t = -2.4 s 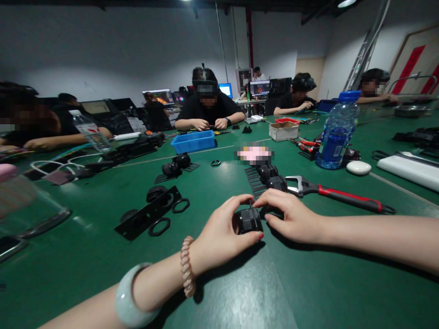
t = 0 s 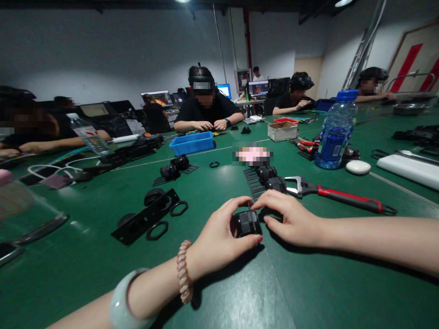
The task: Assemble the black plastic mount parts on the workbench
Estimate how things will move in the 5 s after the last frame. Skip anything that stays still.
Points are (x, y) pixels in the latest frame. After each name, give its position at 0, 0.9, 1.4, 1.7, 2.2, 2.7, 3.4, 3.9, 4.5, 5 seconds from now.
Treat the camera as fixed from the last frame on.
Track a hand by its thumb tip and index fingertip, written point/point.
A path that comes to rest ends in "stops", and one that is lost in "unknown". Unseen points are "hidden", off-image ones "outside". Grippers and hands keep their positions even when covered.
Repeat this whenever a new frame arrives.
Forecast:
right hand: (270, 221)/(254, 213) (272, 219)/(255, 211) (271, 220)/(255, 211) (272, 221)/(255, 216) (273, 220)/(255, 215) (270, 227)/(254, 213) (266, 234)/(254, 214) stops

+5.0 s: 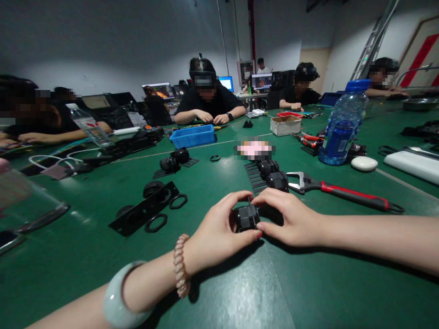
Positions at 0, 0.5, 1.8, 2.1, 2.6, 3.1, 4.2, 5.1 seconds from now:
black plastic cable gland with mounting plate: (247, 218) (245, 218) (245, 220) (236, 212) (232, 215) (231, 217) (242, 258) (242, 269)
adjustable wrench with red and black handle: (340, 191) (340, 191) (340, 191) (340, 191) (337, 197) (341, 199) (337, 252) (329, 243)
left hand: (259, 233)/(254, 197) (259, 234)/(254, 199) (257, 236)/(253, 200) (247, 225)/(248, 197) (233, 234)/(245, 207) (225, 242)/(244, 205) (232, 277)/(274, 223) (234, 225)/(260, 239)
right hand: (263, 230)/(252, 210) (262, 232)/(250, 211) (260, 232)/(248, 209) (280, 226)/(274, 223) (314, 194)/(305, 185) (316, 189)/(307, 178) (315, 239)/(299, 228) (303, 252)/(296, 212)

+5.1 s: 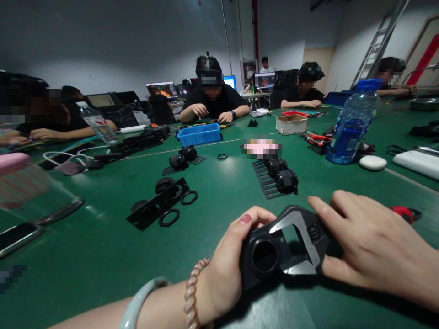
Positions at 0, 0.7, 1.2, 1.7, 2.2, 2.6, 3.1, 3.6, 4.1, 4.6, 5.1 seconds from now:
black plastic cable gland with mounting plate: (264, 255) (260, 257) (260, 258) (259, 259) (267, 266) (270, 270) (263, 268) (263, 269) (264, 266) (262, 260) (264, 262)
adjustable wrench with red and black handle: (346, 233) (343, 237) (339, 238) (336, 241) (338, 252) (340, 251) (341, 239) (346, 240) (345, 244) (344, 242) (348, 253)
left hand: (255, 215)/(278, 229) (255, 218)/(278, 235) (254, 222)/(276, 244) (253, 223)/(266, 250) (257, 231)/(278, 258) (262, 233)/(283, 259) (258, 228)/(273, 256) (259, 233)/(276, 256) (260, 231)/(276, 254) (258, 227)/(271, 250) (257, 228)/(269, 254)
right hand: (319, 243)/(311, 205) (319, 282)/(311, 212) (314, 284)/(315, 225) (316, 290)/(317, 228) (315, 309)/(324, 245) (319, 311)/(329, 245) (319, 285)/(327, 232) (326, 288)/(326, 231) (326, 291)/(331, 239) (323, 284)/(336, 237) (319, 294)/(337, 250)

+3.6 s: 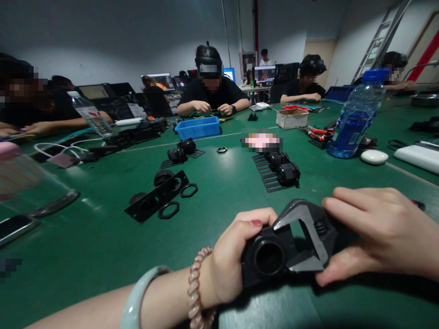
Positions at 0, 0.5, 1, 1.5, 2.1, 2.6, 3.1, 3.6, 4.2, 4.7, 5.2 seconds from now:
black plastic cable gland with mounting plate: (267, 257) (267, 253) (265, 247) (267, 249) (269, 254) (271, 248) (274, 257) (277, 253) (280, 264) (277, 254) (281, 257)
adjustable wrench with red and black handle: (353, 227) (353, 232) (351, 230) (355, 240) (353, 242) (349, 241) (347, 232) (347, 239) (345, 238) (343, 238) (341, 242)
left hand: (262, 220)/(280, 244) (263, 218)/(280, 242) (260, 214)/(275, 238) (260, 216)/(273, 242) (264, 221)/(281, 248) (261, 215)/(286, 229) (266, 218)/(293, 241) (266, 220)/(297, 228) (271, 224)/(302, 240) (262, 215)/(292, 225) (264, 215)/(296, 229)
right hand: (331, 276)/(330, 219) (331, 279)/(335, 227) (328, 272)/(340, 226) (324, 282)/(342, 238) (321, 285)/(341, 243) (316, 291)/(334, 244) (323, 281)/(339, 234) (315, 289)/(327, 236) (319, 296)/(332, 238) (313, 295)/(324, 234) (311, 307)/(319, 234)

